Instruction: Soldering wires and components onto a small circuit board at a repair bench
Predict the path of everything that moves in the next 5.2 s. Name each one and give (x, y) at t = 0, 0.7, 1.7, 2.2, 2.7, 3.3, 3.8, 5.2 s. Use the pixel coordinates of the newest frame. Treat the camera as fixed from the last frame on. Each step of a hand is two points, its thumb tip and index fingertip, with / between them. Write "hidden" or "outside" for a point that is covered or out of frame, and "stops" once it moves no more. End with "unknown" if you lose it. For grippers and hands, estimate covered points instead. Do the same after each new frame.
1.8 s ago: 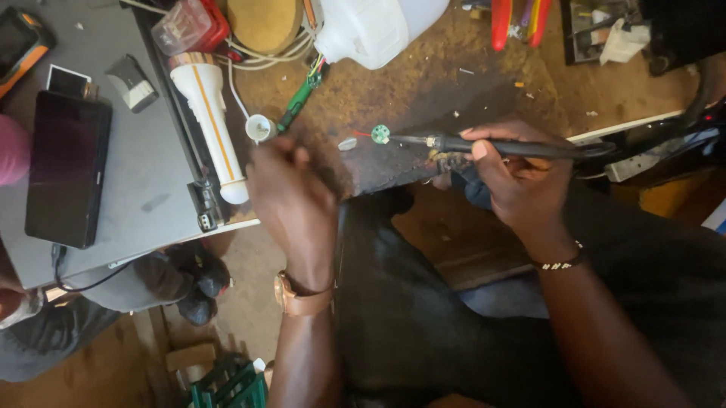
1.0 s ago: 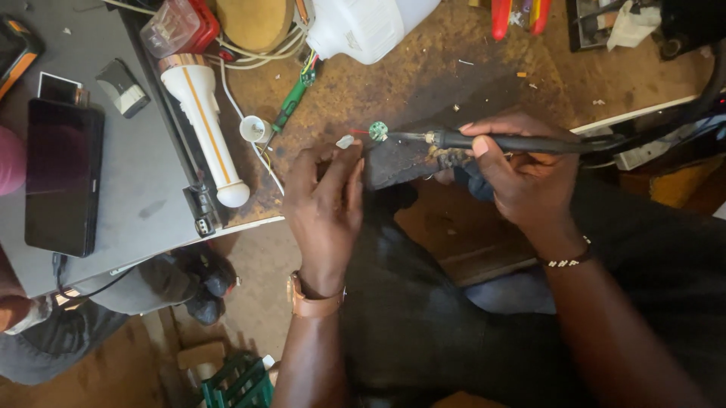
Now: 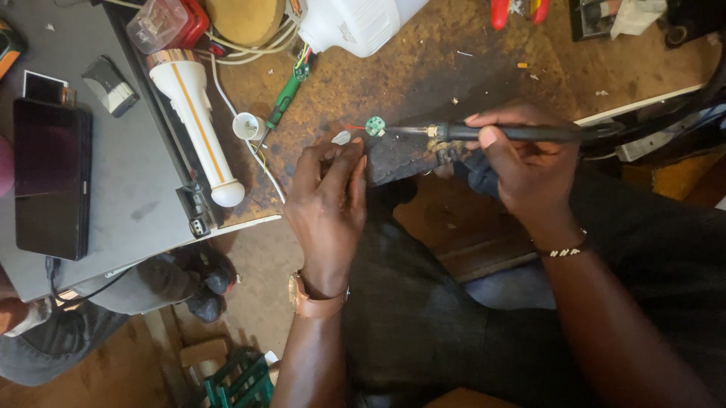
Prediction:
black soldering iron: (490, 133) (485, 140) (477, 138) (474, 144) (518, 114) (521, 110) (483, 130) (473, 126)
small round green circuit board: (375, 126) (375, 126) (371, 137) (368, 135) (360, 129) (360, 127) (363, 132) (365, 132)
left hand: (361, 158)/(360, 143) (348, 154)/(346, 139) (363, 139)/(358, 134) (361, 139)/(354, 129) (357, 133)/(342, 128) (358, 137)/(352, 113) (366, 141)/(352, 120) (362, 139)/(356, 124)
right hand: (483, 127)/(472, 125) (470, 136)/(457, 135) (478, 133)/(469, 131) (469, 145)/(456, 135) (523, 116)/(514, 99) (532, 106)/(522, 95) (487, 123)/(479, 117) (473, 124)/(466, 113)

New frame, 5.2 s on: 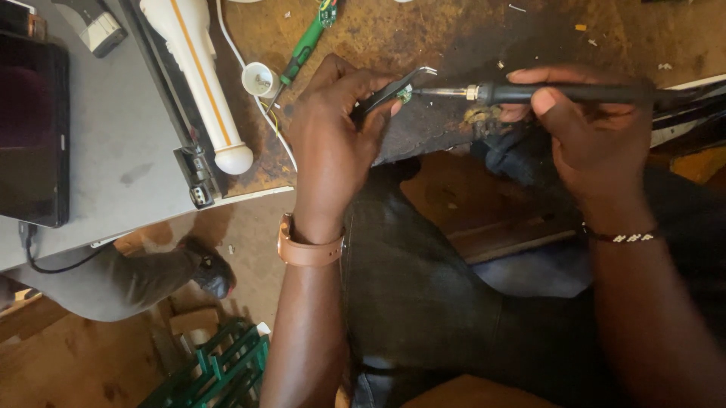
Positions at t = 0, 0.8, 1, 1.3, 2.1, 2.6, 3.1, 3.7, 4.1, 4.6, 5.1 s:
black soldering iron: (531, 93) (529, 90) (531, 88) (528, 88) (531, 89) (530, 90) (541, 83) (580, 59) (595, 49) stops
curved dark tweezers: (388, 92) (387, 91) (386, 92) (386, 92) (386, 90) (387, 90) (385, 91) (391, 86) (398, 81) (402, 87) (381, 68)
left hand: (398, 102)/(394, 83) (398, 103)/(396, 82) (396, 102)/(393, 82) (398, 102)/(392, 81) (398, 102)/(393, 79) (398, 102)/(394, 80) (396, 102)/(392, 79) (405, 86)/(394, 75) (401, 89)/(407, 61) (389, 112)/(405, 76) (393, 76)/(384, 75)
right hand: (533, 90)/(523, 78) (538, 86)/(523, 76) (539, 85)/(523, 75) (536, 85)/(521, 74) (540, 86)/(524, 74) (539, 86)/(525, 73) (549, 77)/(535, 66) (596, 51)/(576, 47) (618, 42)/(590, 38) stops

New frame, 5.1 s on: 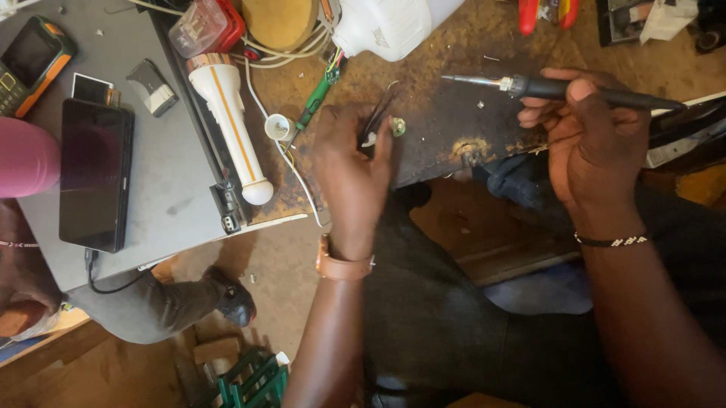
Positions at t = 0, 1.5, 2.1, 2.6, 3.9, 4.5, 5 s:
black soldering iron: (558, 90) (560, 87) (560, 86) (560, 86) (533, 113) (530, 117) (519, 124)
curved dark tweezers: (375, 113) (391, 126) (370, 118) (371, 119) (354, 146) (363, 161) (369, 160)
small round green circuit board: (397, 126) (403, 122) (357, 94) stops
left hand: (386, 119)/(379, 119) (399, 130)/(399, 105) (377, 122)/(371, 107) (376, 123)/(370, 111) (367, 137)/(362, 129) (388, 149)/(388, 146) (387, 146)/(388, 148)
right hand: (571, 84)/(553, 80) (576, 82)/(553, 72) (578, 82)/(553, 74) (579, 82)/(551, 74) (544, 101)/(528, 105) (533, 107)/(520, 110) (518, 119)/(508, 113)

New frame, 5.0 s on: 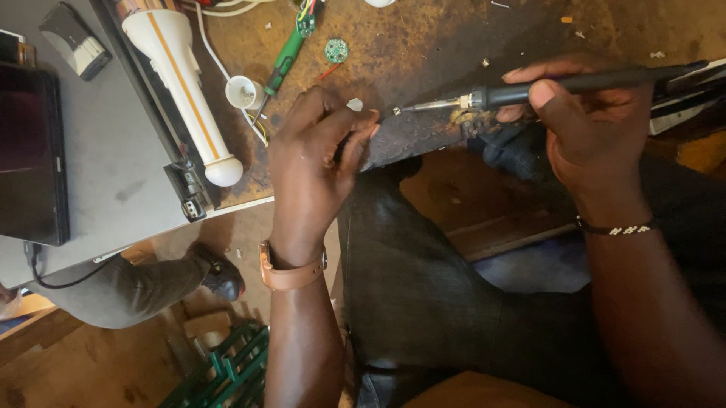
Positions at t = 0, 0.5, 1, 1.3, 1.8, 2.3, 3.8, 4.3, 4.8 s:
black soldering iron: (531, 91) (528, 92) (534, 89) (534, 89) (545, 80) (528, 89) hidden hidden hidden
curved dark tweezers: (352, 136) (352, 137) (352, 137) (351, 136) (350, 137) (351, 136) (343, 86) stops
left hand: (373, 120)/(374, 121) (374, 120)/(371, 128) (373, 120)/(371, 128) (372, 121)/(370, 129) (372, 122)/(372, 123) (372, 121)/(372, 122) (433, 144)/(424, 111) (435, 142)/(436, 110) (436, 144)/(430, 116)
right hand: (531, 84)/(518, 77) (526, 85)/(515, 77) (530, 80)/(520, 77) (534, 78)/(522, 74) (548, 68)/(532, 69) (530, 80)/(514, 73) outside unknown

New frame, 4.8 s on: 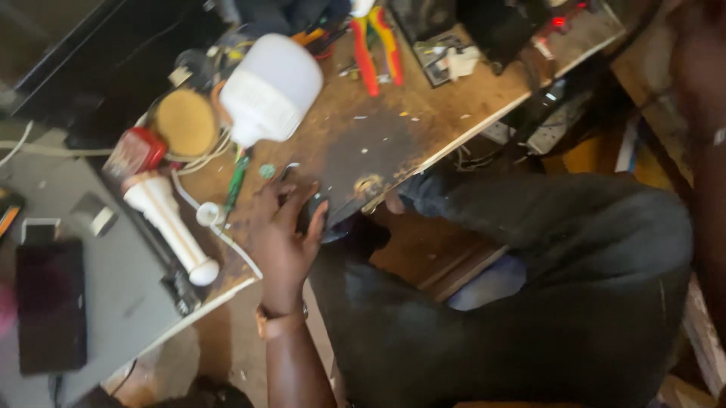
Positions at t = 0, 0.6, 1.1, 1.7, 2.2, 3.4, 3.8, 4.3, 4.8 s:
tiny silver component: (318, 197) (318, 197) (332, 193) (351, 188) (357, 200) (358, 201) (359, 203) (347, 203) (340, 203)
left hand: (326, 202)/(316, 187) (309, 198)/(299, 181) (292, 203)/(297, 203) (323, 196)/(326, 182) (332, 200)/(329, 189) (331, 202)/(326, 187) (330, 202)/(327, 190) (312, 200)/(326, 186) (307, 198)/(323, 188)
right hand: (661, 44)/(656, 21) (364, 63)/(360, 50) (339, 141)/(321, 120) (341, 173)/(336, 172) (340, 189)/(338, 191) (338, 191)/(334, 189) (341, 194)/(337, 188) (338, 195)/(333, 189) (337, 199)/(329, 195)

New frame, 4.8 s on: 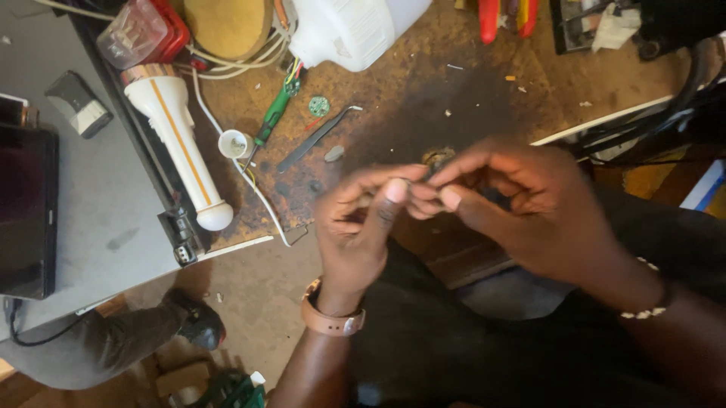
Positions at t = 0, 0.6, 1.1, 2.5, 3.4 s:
curved dark tweezers: (314, 137) (314, 137) (314, 137) (442, 186) (454, 197)
tiny silver component: (406, 181) (343, 154) (228, 156) (411, 181) (425, 197)
left hand: (400, 184)/(418, 171) (346, 157)/(332, 144) (234, 161)/(222, 158) (409, 190)/(407, 176) (420, 199)/(421, 192)
right hand: (442, 197)/(429, 186) (426, 283)/(405, 250) (414, 262)/(395, 230) (451, 185)/(433, 175) (445, 199)/(434, 184)

